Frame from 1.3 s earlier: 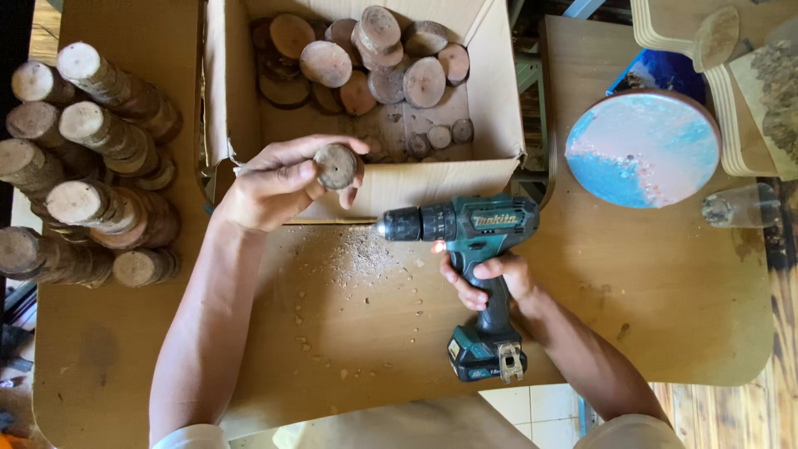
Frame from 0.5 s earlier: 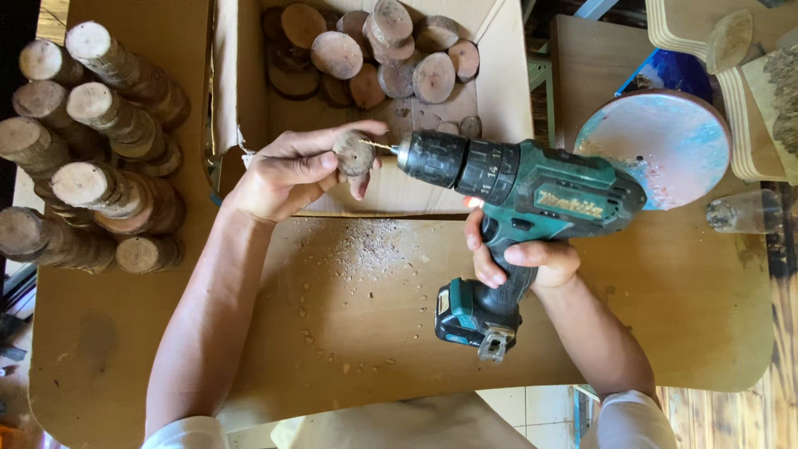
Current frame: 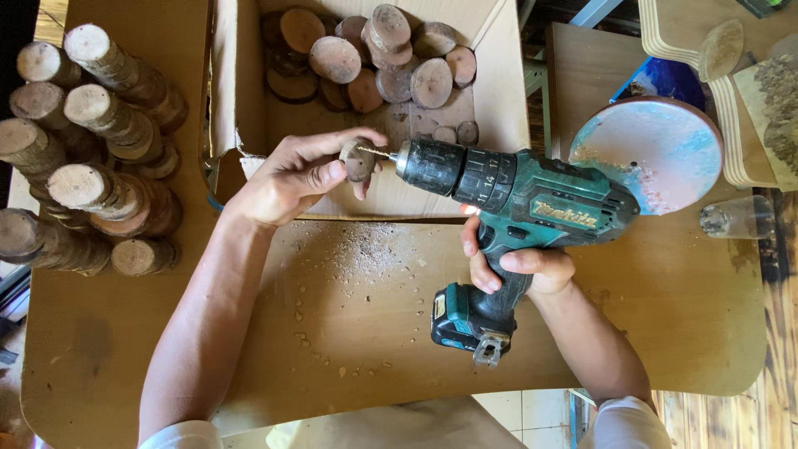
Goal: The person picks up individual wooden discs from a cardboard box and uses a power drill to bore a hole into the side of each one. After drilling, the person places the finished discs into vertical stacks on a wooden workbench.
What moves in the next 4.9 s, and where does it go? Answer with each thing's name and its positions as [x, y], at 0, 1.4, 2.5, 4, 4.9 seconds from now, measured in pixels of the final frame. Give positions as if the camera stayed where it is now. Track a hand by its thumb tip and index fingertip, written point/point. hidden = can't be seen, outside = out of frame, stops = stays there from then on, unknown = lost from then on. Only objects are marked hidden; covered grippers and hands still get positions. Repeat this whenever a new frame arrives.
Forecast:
teal cordless drill: [530, 206] [544, 231] [542, 228] [517, 183] [514, 183]
left hand: [344, 165]/[379, 135] [335, 150]/[364, 110] [351, 169]/[372, 129] [353, 177]/[349, 138] [356, 181]/[354, 143]
right hand: [508, 261]/[469, 240] [510, 291]/[476, 245] [507, 285]/[478, 237] [518, 218]/[474, 216] [513, 218]/[477, 217]

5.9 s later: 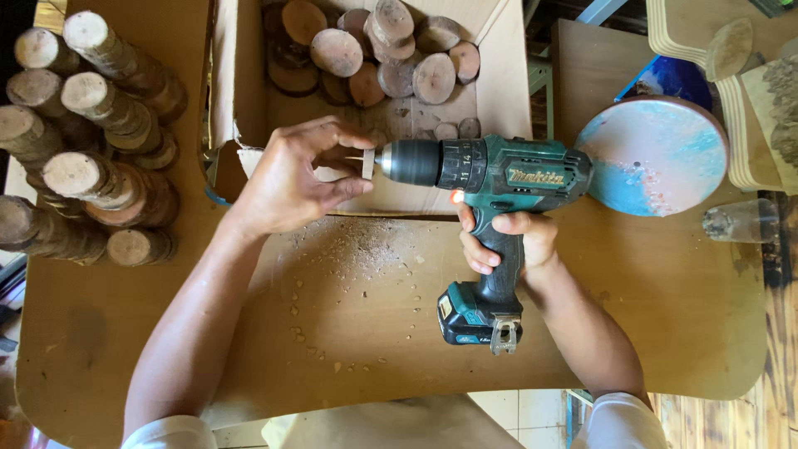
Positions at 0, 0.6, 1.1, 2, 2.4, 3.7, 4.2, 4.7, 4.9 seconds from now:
teal cordless drill: [509, 183] [510, 183] [510, 184] [491, 237] [484, 248] stops
wooden disc: [368, 163] [358, 159] [354, 154] [296, 230] [122, 298] [121, 250] stops
left hand: [369, 186]/[371, 148] [357, 182]/[361, 143] [348, 179]/[355, 140] [288, 250]/[290, 220] [132, 301]/[82, 289] [375, 131]/[381, 101] [451, 133]/[465, 107] [461, 138]/[467, 119] [461, 130]/[465, 122]
right hand: [504, 218]/[468, 217] [509, 218]/[470, 219] [510, 217]/[469, 217] [496, 276]/[454, 264] [493, 281]/[458, 278] [498, 274]/[457, 280] [494, 282]/[455, 274] [488, 283]/[453, 285] [484, 284]/[454, 281]

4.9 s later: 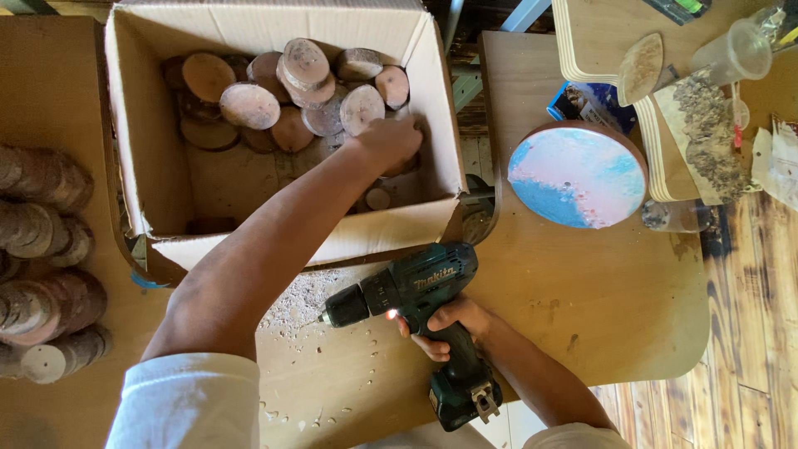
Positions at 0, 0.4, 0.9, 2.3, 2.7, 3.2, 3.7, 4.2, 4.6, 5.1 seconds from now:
teal cordless drill: [421, 286] [419, 289] [415, 298] [460, 285] [450, 266] [448, 263] [448, 266] [452, 274] stops
small wooden disc: [408, 160] [412, 164] [296, 276] [280, 233] [290, 235] [285, 238] [282, 245] [277, 256] stops
left hand: [400, 151]/[404, 141] [411, 177]/[415, 153] [299, 288]/[296, 259] [264, 234]/[281, 203] [277, 237]/[287, 205] [280, 247]/[288, 210] [278, 253]/[283, 219] [282, 276]/[281, 227] [282, 275]/[281, 228] [260, 252]/[282, 228]
right hand: [430, 325]/[402, 324] [433, 320]/[397, 329] [426, 333]/[390, 334] [459, 329]/[417, 306] [444, 309]/[394, 279] [442, 307]/[395, 275] [444, 313]/[397, 282] [442, 321]/[397, 288] stops

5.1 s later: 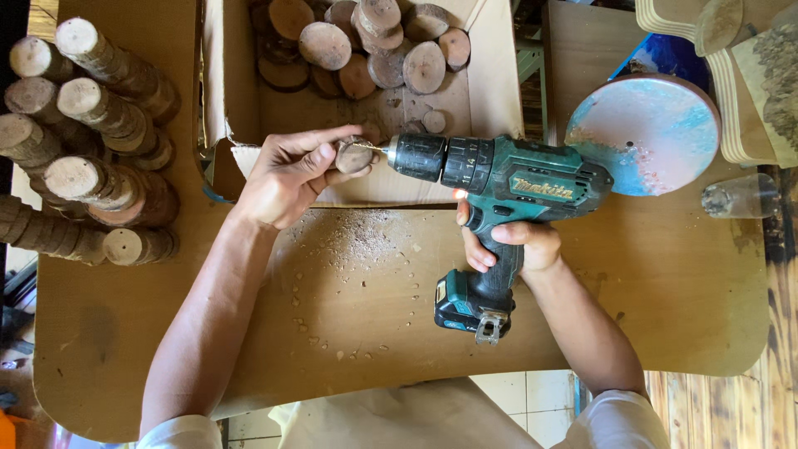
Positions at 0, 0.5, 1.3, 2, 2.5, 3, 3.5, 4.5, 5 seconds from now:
teal cordless drill: [514, 191] [510, 192] [505, 192] [505, 191] [501, 191] [498, 192] [495, 191] [505, 223] [503, 225]
small wooden disc: [353, 155] [350, 156] [347, 158] [349, 157] [350, 159] [355, 162] [364, 165] [351, 189] [113, 250]
left hand: [336, 149]/[357, 131] [338, 161]/[346, 137] [344, 169]/[345, 138] [347, 173]/[346, 145] [351, 180]/[349, 149] [354, 183]/[354, 153] [364, 182]/[360, 152] [348, 215]/[346, 176] [113, 272]/[59, 243]
right hand: [498, 235]/[455, 202] [496, 239]/[454, 206] [494, 234]/[456, 213] [492, 234]/[461, 223] [489, 234]/[460, 222] [485, 233]/[456, 222] [488, 231]/[454, 222] [504, 264]/[459, 249] [503, 261]/[471, 237]

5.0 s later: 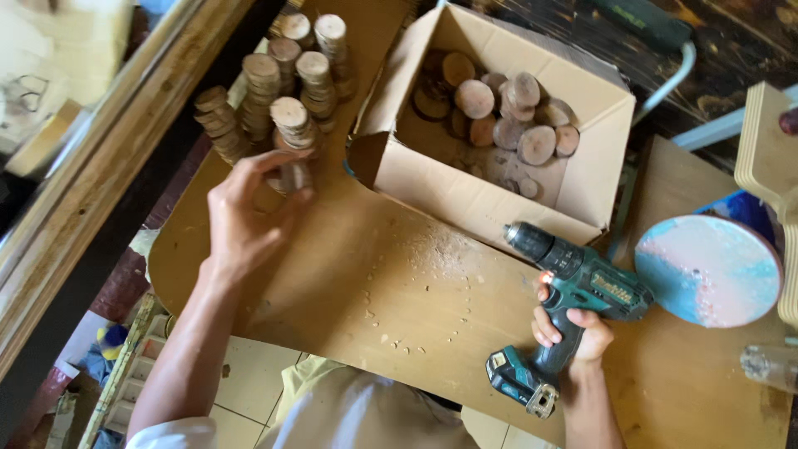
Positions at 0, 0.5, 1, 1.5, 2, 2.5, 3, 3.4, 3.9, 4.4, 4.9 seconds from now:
teal cordless drill: [583, 287] [561, 275] stops
small wooden disc: [294, 176] [277, 177] stops
stack of wooden discs: [224, 126] [224, 126] [224, 126] [222, 124] [229, 121] [231, 127] [244, 144] [251, 145] stops
left hand: [305, 189]/[295, 154] [295, 186]/[271, 154] [217, 144]/[186, 137] [252, 124]/[196, 121] [242, 115]/[231, 101] [239, 126]/[222, 107] [254, 158]/[234, 128] [258, 156]/[238, 130] [246, 152]/[241, 122] [239, 151]/[233, 115] [308, 137]/[303, 102]
right hand: [574, 315]/[549, 287] [561, 303]/[531, 281] [558, 303]/[530, 283] [558, 304]/[529, 285] [557, 304]/[527, 286] [555, 304]/[526, 284] [555, 303]/[526, 283] [554, 302]/[526, 283] [556, 303]/[527, 283] [557, 305]/[529, 284] [556, 307]/[521, 285]

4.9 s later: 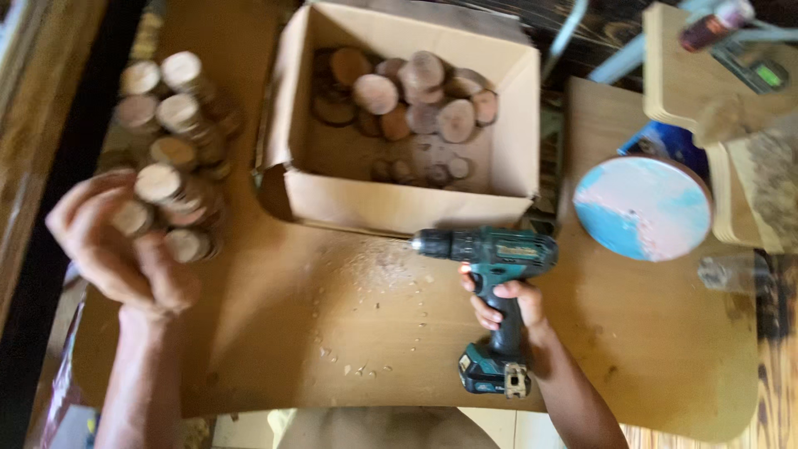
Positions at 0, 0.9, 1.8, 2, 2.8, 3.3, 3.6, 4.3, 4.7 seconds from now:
teal cordless drill: [499, 256] [500, 260] [507, 252] [508, 250] [518, 258] [525, 243] [522, 251] stops
small pale wooden disc: [458, 167] [463, 171] [455, 147] [408, 154] [396, 180] [401, 196] stops
left hand: [143, 237]/[127, 196] [449, 182]/[473, 168] [451, 154]/[453, 139] [411, 153]/[405, 139] [393, 202]/[402, 159] [394, 218]/[407, 181] [389, 207]/[409, 178] stops
right hand: [501, 294]/[467, 276] [505, 297]/[470, 284] [511, 286]/[478, 284] [510, 286]/[478, 284] [515, 294]/[484, 286] [516, 282]/[484, 263] [511, 288]/[477, 263] [500, 296]/[473, 269] [503, 296]/[476, 268]

